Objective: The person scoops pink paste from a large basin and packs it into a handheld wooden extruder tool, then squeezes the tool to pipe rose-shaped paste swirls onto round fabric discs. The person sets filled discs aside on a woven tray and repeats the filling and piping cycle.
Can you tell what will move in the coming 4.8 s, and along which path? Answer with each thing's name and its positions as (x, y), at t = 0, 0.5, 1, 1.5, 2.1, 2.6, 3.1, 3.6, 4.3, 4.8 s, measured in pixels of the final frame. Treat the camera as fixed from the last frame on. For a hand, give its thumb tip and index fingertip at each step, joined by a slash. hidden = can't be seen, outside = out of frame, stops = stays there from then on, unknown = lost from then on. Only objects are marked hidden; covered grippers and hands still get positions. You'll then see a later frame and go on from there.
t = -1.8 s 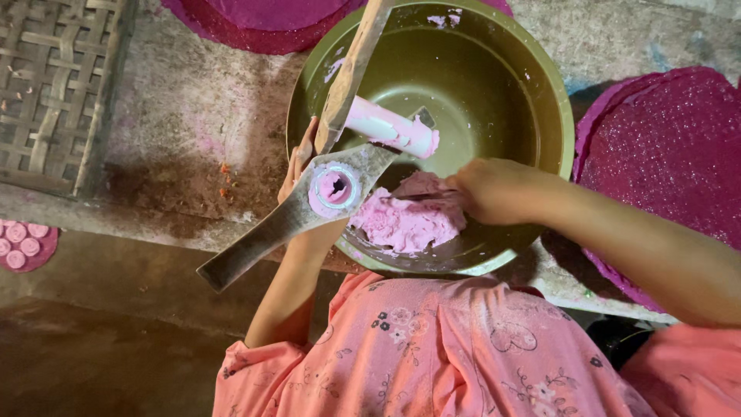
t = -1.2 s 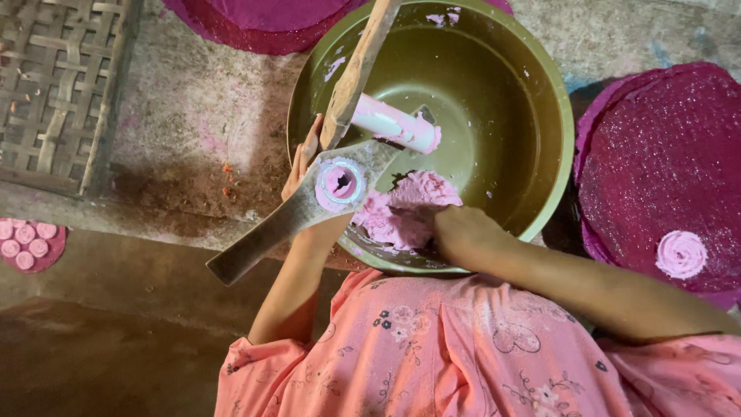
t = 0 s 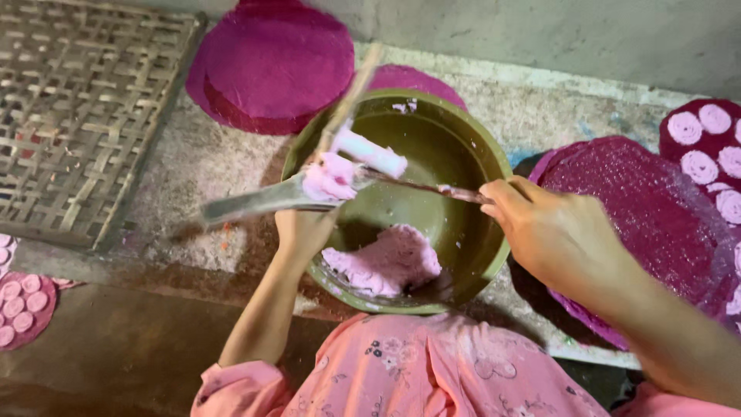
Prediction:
wooden extruder press: (328, 176) (329, 158) (358, 191) (346, 195) (348, 199) (372, 204) (330, 155) (322, 147) (523, 247) (672, 345)
metal fork: (434, 189) (430, 201) (439, 205) (421, 210) (418, 211) (403, 215) (373, 218) (390, 201) (373, 253) (373, 253)
left hand: (352, 197)/(349, 188) (354, 170)/(341, 145) (373, 193)/(342, 150) (370, 220)/(365, 207) (373, 210)/(375, 205) (379, 203)/(386, 193) (347, 163)/(330, 135) (335, 168)/(322, 133) (466, 297)/(473, 257) (646, 363)/(661, 322)
right hand: (476, 213)/(469, 194) (438, 226)/(428, 202) (456, 215)/(449, 205) (499, 217)/(483, 206) (477, 223)/(462, 208) (428, 227)/(419, 218) (417, 235)/(401, 208) (409, 226)/(399, 204) (626, 224)/(592, 147) (723, 371)/outside

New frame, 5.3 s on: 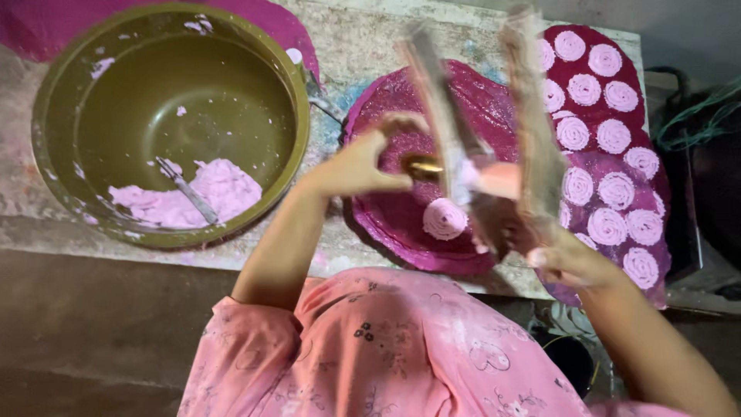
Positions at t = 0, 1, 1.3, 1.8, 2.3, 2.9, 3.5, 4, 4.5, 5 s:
wooden extruder press: (500, 180) (495, 187) (476, 163) (463, 145) (460, 139) (449, 140) (463, 136) (493, 164) (521, 188) (537, 162)
left hand: (411, 177)/(413, 117) (398, 106)/(429, 87) (383, 88)/(400, 77) (366, 69)/(382, 65) (358, 59)/(378, 56) (350, 55)/(370, 57) (365, 46)/(387, 50) (393, 73)/(418, 77) (440, 180)/(458, 167) (434, 167)/(439, 151)
right hand: (537, 261)/(501, 196) (561, 219)/(514, 244) (536, 190)/(505, 215) (523, 171)/(501, 214) (518, 170)/(500, 212) (505, 173)/(489, 212) (513, 160)/(499, 202) (552, 189)/(532, 235) (580, 222)/(544, 248) (583, 195)/(531, 203)

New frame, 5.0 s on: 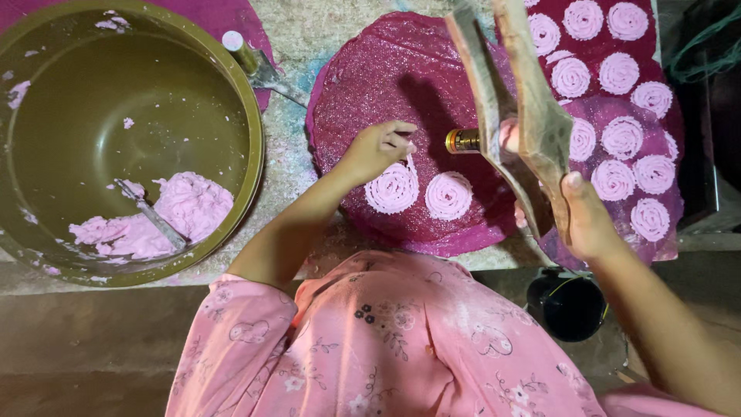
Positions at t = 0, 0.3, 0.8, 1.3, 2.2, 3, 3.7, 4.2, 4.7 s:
wooden extruder press: (523, 137) (542, 147) (579, 160) (543, 131) (406, 149) (371, 115) (399, 104) (399, 121) (352, 110)
left hand: (411, 151)/(415, 129) (404, 161)/(408, 132) (217, 124)/(218, 103) (298, 150)/(281, 111) (247, 70)/(313, 50) (212, 47)/(256, 57) (242, 37)/(287, 42) (251, 56)/(291, 63) (197, 36)/(242, 47)
right hand: (576, 174)/(520, 181) (588, 204)/(521, 182) (621, 228)/(569, 166) (596, 195)/(521, 164) (471, 161)/(450, 198) (431, 129)/(446, 168) (456, 112)/(475, 156) (453, 130)/(467, 175) (406, 122)/(417, 154)

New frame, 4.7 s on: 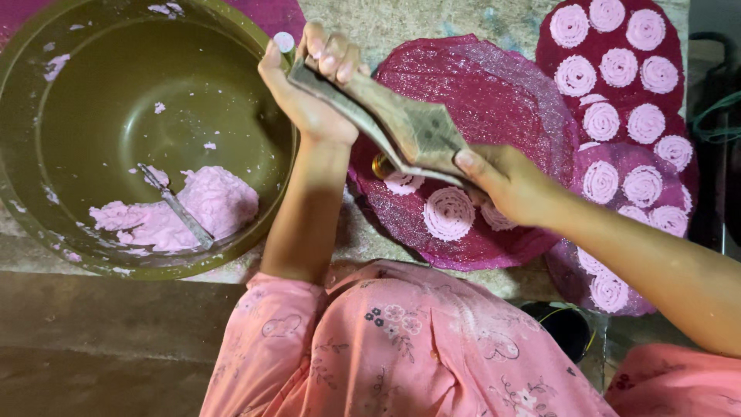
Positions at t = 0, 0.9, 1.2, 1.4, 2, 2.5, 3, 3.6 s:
wooden extruder press: (415, 137) (500, 127) (467, 105) (439, 99) (449, 92) (549, 145) (626, 177) (412, 246)
left hand: (274, 44)/(318, 61) (382, 11)/(417, 32) outside/(389, 17) (317, 3)/(368, 10) (373, 156)/(374, 142) (381, 192)/(384, 191) (368, 202)/(383, 178) (392, 248)/(402, 212)
right hand: (467, 156)/(465, 185) (551, 155)/(543, 186) (510, 131)/(500, 146) (486, 123)/(478, 145) (495, 125)/(474, 144) (580, 206)/(518, 196) (632, 242)/(571, 215) (480, 283)/(493, 236)

